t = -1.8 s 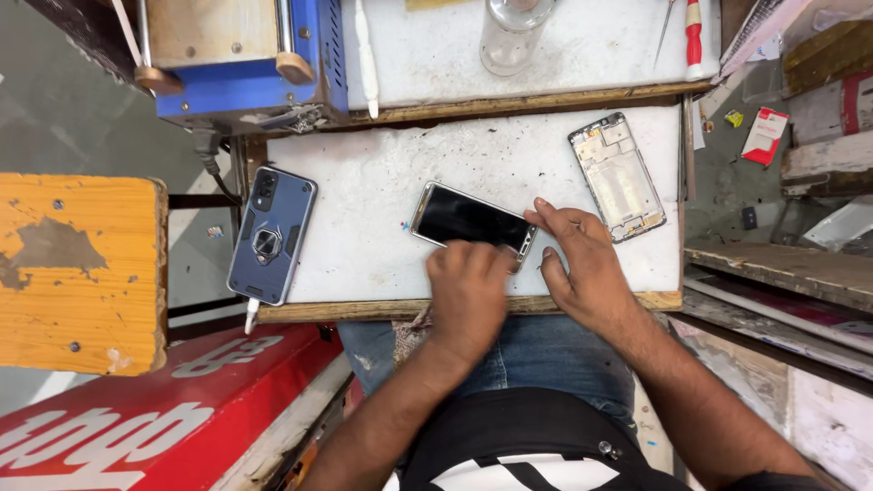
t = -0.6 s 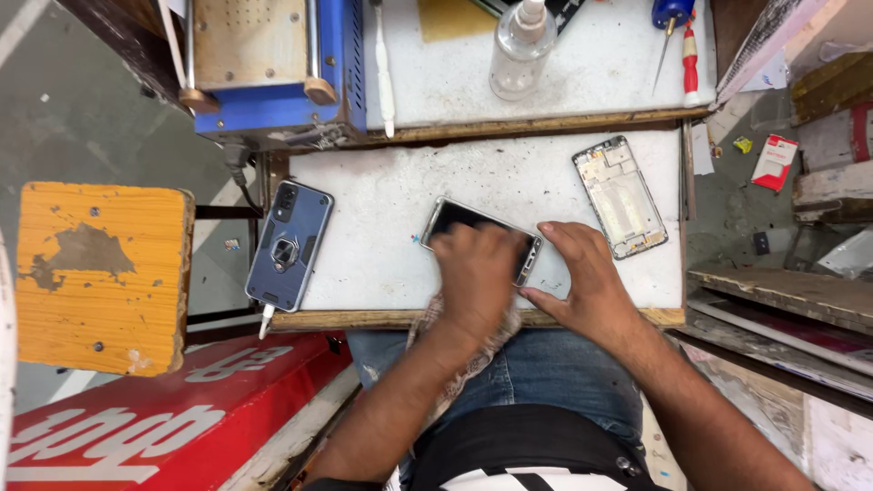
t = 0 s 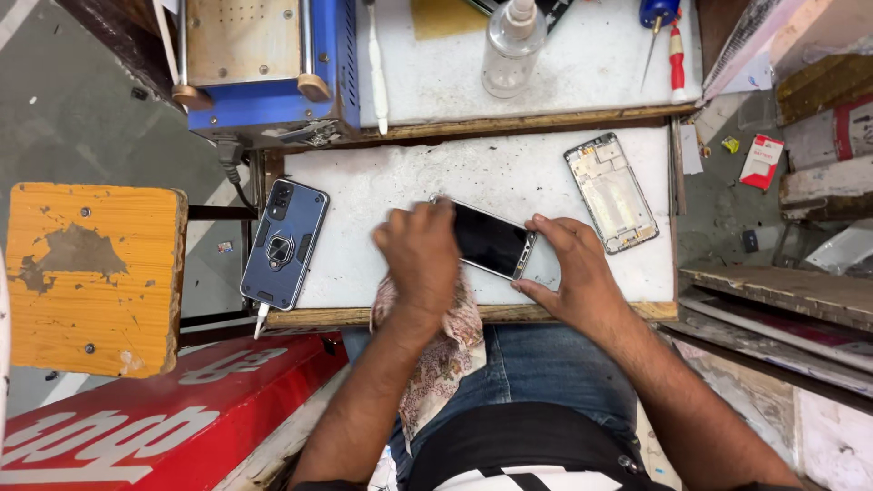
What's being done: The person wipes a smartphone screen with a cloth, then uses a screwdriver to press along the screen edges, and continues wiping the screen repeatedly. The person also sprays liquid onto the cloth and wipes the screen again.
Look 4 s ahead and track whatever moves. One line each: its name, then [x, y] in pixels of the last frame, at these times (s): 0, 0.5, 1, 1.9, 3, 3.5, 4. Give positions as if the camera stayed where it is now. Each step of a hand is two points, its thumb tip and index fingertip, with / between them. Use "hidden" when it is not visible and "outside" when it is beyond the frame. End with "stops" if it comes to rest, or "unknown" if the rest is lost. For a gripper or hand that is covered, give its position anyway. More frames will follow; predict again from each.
floral patterned cloth: [445, 355] [451, 354] [452, 356] [438, 355] [465, 358] [408, 348] [414, 351]
left hand: [462, 230]/[463, 206] [466, 233]/[470, 212] [478, 231]/[484, 218] [424, 233]/[435, 219] [462, 273]/[468, 250] [473, 280]/[473, 256] [484, 286]/[489, 269]

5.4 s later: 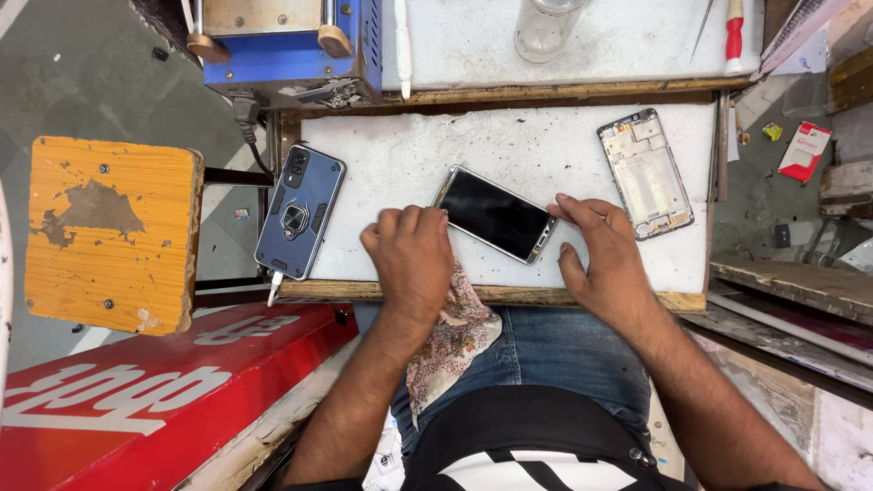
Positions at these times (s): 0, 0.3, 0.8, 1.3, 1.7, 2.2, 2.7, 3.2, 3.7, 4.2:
floral patterned cloth: [452, 336] [424, 327] [425, 326] [434, 321] [435, 308] [474, 343] [458, 325] [455, 330] [456, 337] [455, 340]
left hand: [449, 224]/[442, 221] [506, 266]/[508, 258] [519, 266]/[519, 264] [523, 246]/[530, 234] [514, 232]/[519, 214] [503, 221]/[505, 207] [454, 190]/[450, 183] [452, 197]/[452, 189] [451, 209]/[450, 200] [445, 239]/[442, 228]
right hand: [566, 247]/[560, 196] [574, 246]/[562, 198] [580, 247]/[564, 198] [592, 248]/[582, 200] [590, 249]/[577, 199] [590, 247]/[566, 200] [533, 272]/[549, 206] stops

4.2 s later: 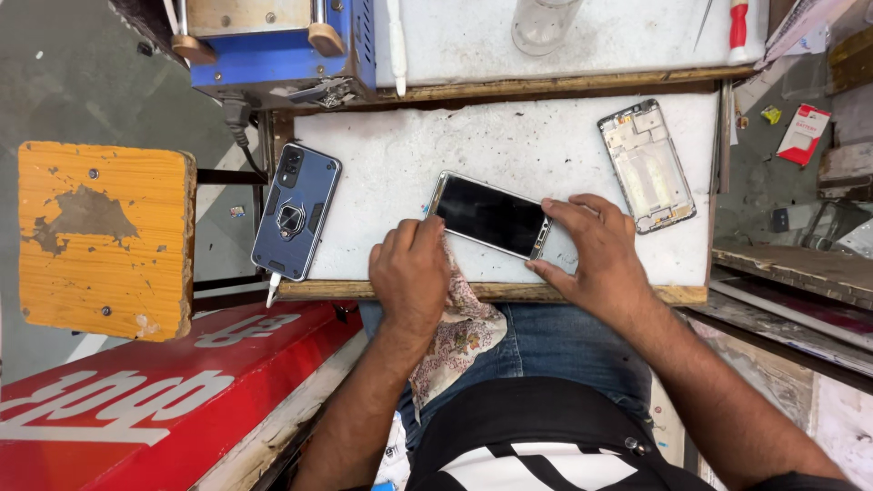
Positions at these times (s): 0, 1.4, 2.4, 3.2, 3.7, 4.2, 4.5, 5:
floral patterned cloth: [457, 336] [489, 326] [430, 333] [471, 337] [465, 340] [472, 333] [465, 331] [476, 325]
black smartphone screen panel: [491, 215] [489, 214] [495, 213] [459, 200] [453, 199] [455, 200] [461, 207] [456, 202]
left hand: [444, 235]/[441, 223] [487, 252]/[490, 238] [395, 283]/[397, 284] [499, 230]/[506, 203] [502, 230]/[511, 200] [479, 215]/[485, 189] [462, 210]/[464, 185] [475, 214]/[479, 185]
right hand: [536, 266]/[549, 203] [573, 241]/[560, 192] [540, 237]/[546, 185] [518, 247]/[518, 181] [523, 247]/[520, 183] [533, 233]/[527, 178] [519, 253]/[521, 185] [513, 253]/[528, 181]

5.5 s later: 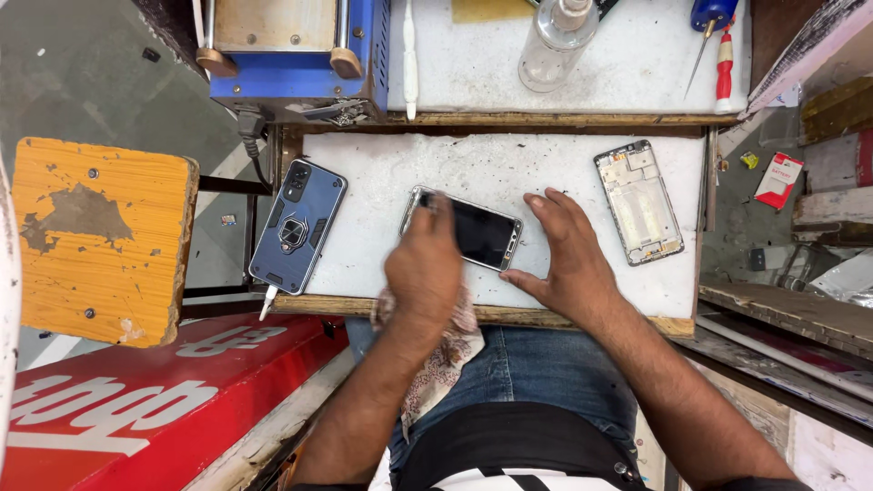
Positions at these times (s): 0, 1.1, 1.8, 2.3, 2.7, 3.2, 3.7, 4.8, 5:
floral patterned cloth: [447, 352] [407, 323] [420, 316] [420, 315] [448, 338] [474, 347] [474, 334] [434, 331] [417, 331]
black smartphone screen panel: [468, 229] [460, 225] [458, 220] [458, 219] [470, 220] [462, 214] [461, 209] [471, 220] [465, 216]
left hand: [443, 236]/[442, 201] [493, 273]/[503, 238] [489, 251]/[499, 216] [497, 250]/[495, 212] [450, 223]/[461, 193] [495, 241]/[499, 208] [498, 242]/[507, 211] [431, 235]/[434, 202] [477, 264]/[485, 235]

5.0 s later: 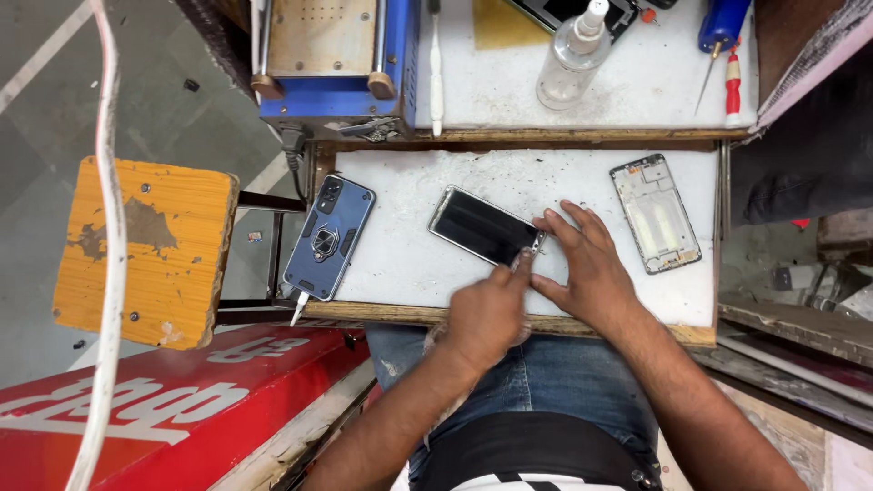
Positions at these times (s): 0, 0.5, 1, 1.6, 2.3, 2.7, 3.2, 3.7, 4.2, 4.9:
floral patterned cloth: [438, 341] [487, 354] [461, 361] [464, 364] [469, 366] [473, 367] [462, 366] [454, 356] [469, 362] [455, 354]
left hand: [497, 276]/[504, 248] [478, 280]/[490, 242] [463, 284]/[465, 244] [467, 277]/[470, 247] [479, 282]/[479, 256] [478, 271]/[478, 254] [476, 273]/[475, 249] [449, 269]/[452, 237] [462, 284]/[464, 248] [452, 278]/[453, 246]

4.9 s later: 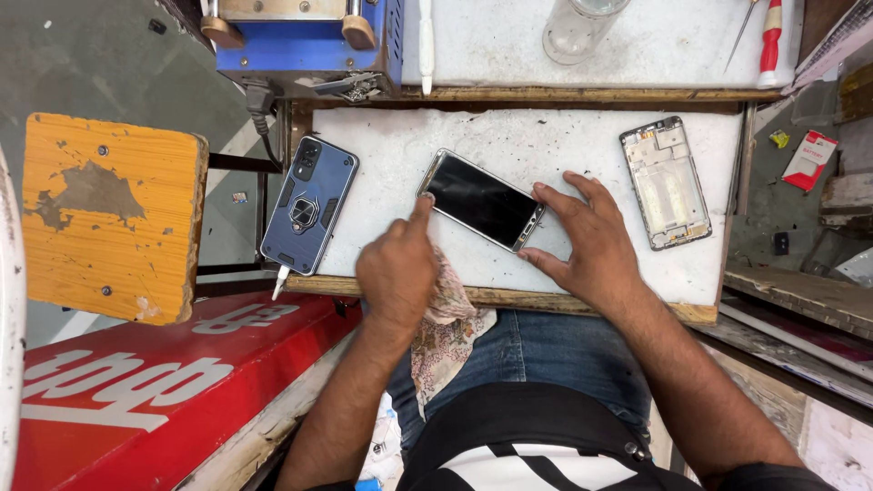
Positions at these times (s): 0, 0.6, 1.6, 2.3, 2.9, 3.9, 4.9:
floral patterned cloth: [446, 325] [485, 321] [451, 329] [452, 310] [495, 315] [371, 309] [444, 124]
clear spray bottle: [580, 27] [580, 27] [580, 27] [580, 27] [580, 27] [580, 27] outside
left hand: [443, 246]/[445, 212] [471, 243]/[476, 201] [462, 205]/[469, 170] [471, 203]/[477, 168] [512, 265]/[529, 256] [231, 244]/[219, 233] outside
right hand: [523, 259]/[539, 189] [519, 259]/[532, 184] [518, 260]/[535, 186] [545, 236]/[552, 181] [556, 249]/[551, 225] [575, 22]/outside outside

